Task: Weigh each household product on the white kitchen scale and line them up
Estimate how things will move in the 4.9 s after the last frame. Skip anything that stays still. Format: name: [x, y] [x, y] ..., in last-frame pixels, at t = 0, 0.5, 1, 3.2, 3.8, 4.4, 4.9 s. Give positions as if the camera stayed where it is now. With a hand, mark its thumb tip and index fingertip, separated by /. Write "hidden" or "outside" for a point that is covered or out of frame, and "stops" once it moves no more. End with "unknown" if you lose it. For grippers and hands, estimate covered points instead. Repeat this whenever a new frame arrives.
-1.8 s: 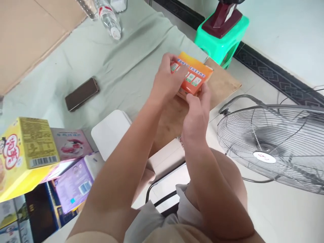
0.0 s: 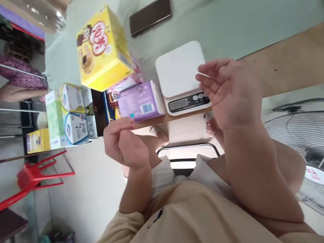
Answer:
purple tissue pack: [141, 102] [137, 105] [151, 85] [207, 41] outside outside outside
left hand: [129, 127]/[135, 124] [116, 133]/[113, 115] [133, 145]/[121, 104] [187, 114]/[173, 68] outside/[322, 64] outside/[313, 59] outside
right hand: [215, 72]/[205, 69] [151, 112]/[145, 108] [184, 94]/[163, 92] [281, 23]/[240, 48] outside outside outside

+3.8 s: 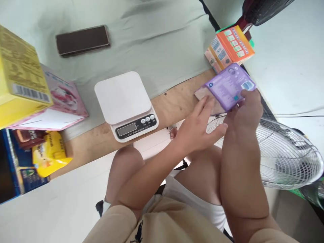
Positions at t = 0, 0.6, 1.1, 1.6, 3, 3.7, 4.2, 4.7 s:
orange box: [233, 47] [233, 47] [233, 47] [236, 54] [249, 47] hidden hidden hidden
purple tissue pack: [227, 88] [225, 87] [249, 84] [241, 84] [231, 85] stops
yellow soap packet: [50, 155] [50, 155] [50, 155] [50, 155] [50, 155] [50, 155] [61, 150] [63, 163]
left hand: [227, 127]/[213, 99] [227, 118]/[209, 96] [254, 115]/[242, 93] [246, 45]/[236, 32] [235, 23]/[230, 36] [43, 176]/[57, 159] [30, 185]/[38, 160] outside/[16, 182]
right hand: [241, 92]/[244, 88] [251, 85]/[250, 84] [254, 91]/[282, 85] [245, 90]/[261, 77] [295, 93]/[282, 80] [80, 166]/[87, 172] [46, 170]/[51, 152] [46, 181]/[44, 153]

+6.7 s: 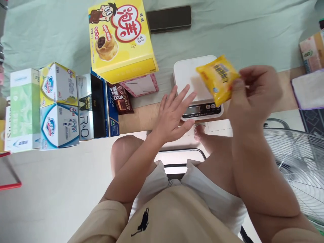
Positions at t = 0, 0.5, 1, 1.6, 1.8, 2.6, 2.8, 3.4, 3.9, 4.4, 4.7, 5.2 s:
yellow soap packet: [219, 79] [232, 86] [219, 85] [212, 92] stops
brown cocoa packet: [120, 99] [120, 99] [120, 99] [120, 99] [119, 97] [119, 112] [135, 112] [186, 91] [186, 90] [185, 88] [190, 86] [230, 83]
white kitchen scale: [197, 88] [199, 87] [187, 91] [181, 93] stops
left hand: [194, 123]/[196, 93] [184, 111]/[181, 86] [174, 117]/[169, 94] [157, 111]/[153, 96] [138, 114]/[128, 99] [129, 131]/[117, 119] [145, 141]/[139, 130] [175, 115]/[173, 101] [171, 115]/[172, 105] [185, 117]/[186, 103] [188, 123]/[191, 109] [166, 117]/[169, 103]
right hand: [237, 83]/[236, 75] [238, 93]/[238, 79] [220, 97]/[217, 81] [222, 90]/[223, 81] [155, 125]/[147, 120] [119, 137]/[118, 134] [144, 139]/[134, 142] [191, 105]/[190, 95] [197, 101]/[197, 94] [190, 107]/[186, 95] [207, 93]/[198, 90] [234, 94]/[230, 88]

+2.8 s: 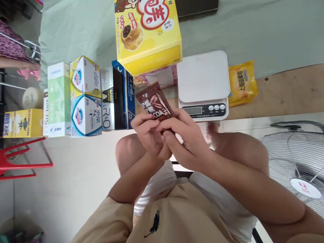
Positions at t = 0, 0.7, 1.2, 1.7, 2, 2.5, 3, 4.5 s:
brown cocoa packet: [155, 104] [209, 82] [209, 82] [209, 79] [215, 76] [261, 74] hidden hidden
yellow cream puff box: [148, 35] [148, 35] [148, 35] [148, 35] [148, 35] [148, 35] [148, 35] [223, 32]
left hand: [166, 133]/[160, 122] [196, 108]/[195, 93] [192, 109]/[193, 98] [206, 111]/[207, 96] [210, 118]/[214, 102] [187, 110]/[191, 96] [166, 110]/[167, 95] [193, 129]/[193, 86]
right hand: [164, 131]/[155, 134] [214, 98]/[213, 87] [221, 94]/[221, 86] [213, 100]/[209, 87] [235, 84]/[225, 82] [266, 86]/[261, 81] [240, 75]/[235, 69] [242, 91]/[253, 66]

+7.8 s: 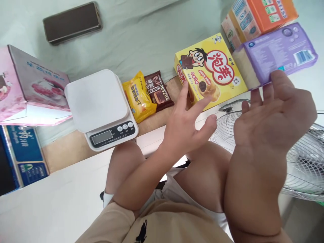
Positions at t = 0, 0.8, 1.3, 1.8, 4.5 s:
yellow cream puff box: [210, 72] [213, 70] [213, 71] [213, 70] [102, 101]
left hand: [217, 117]/[213, 98] [215, 117]/[211, 93] [217, 118]/[212, 89] [220, 122]/[207, 83] outside/[1, 134]
right hand: [270, 95]/[268, 70] [271, 87]/[295, 65] [261, 91]/[291, 68] [299, 87]/[308, 78] [104, 130]/[102, 90]

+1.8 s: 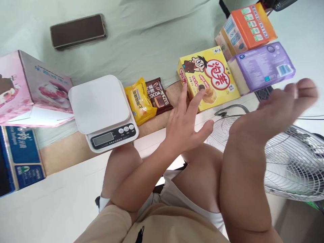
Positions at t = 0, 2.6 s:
yellow cream puff box: [208, 79] [114, 105]
left hand: [214, 125]/[203, 90] outside/[9, 134]
right hand: [281, 96]/[287, 89] [110, 130]/[111, 95]

